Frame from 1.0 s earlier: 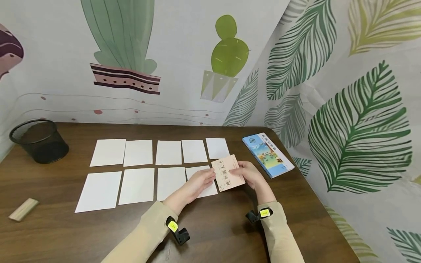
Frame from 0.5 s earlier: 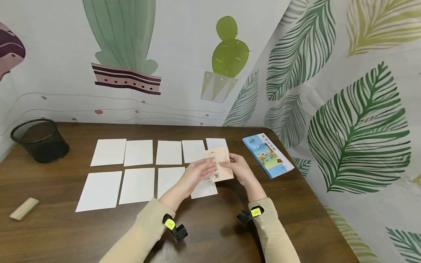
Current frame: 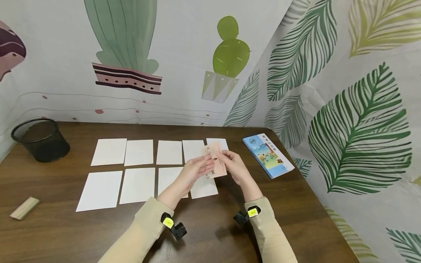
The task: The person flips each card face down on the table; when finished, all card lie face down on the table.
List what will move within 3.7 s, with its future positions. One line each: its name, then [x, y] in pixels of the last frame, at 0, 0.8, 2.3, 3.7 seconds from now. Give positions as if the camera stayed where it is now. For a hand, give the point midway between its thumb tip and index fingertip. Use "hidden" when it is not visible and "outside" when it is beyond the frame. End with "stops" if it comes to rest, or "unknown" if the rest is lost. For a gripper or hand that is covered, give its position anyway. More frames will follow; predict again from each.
card with pink printed face and white back: [215, 160] [208, 161] [218, 168] [227, 176]
left hand: [211, 158] [208, 157] [208, 170] [208, 175]
right hand: [217, 153] [209, 155] [227, 164] [237, 173]

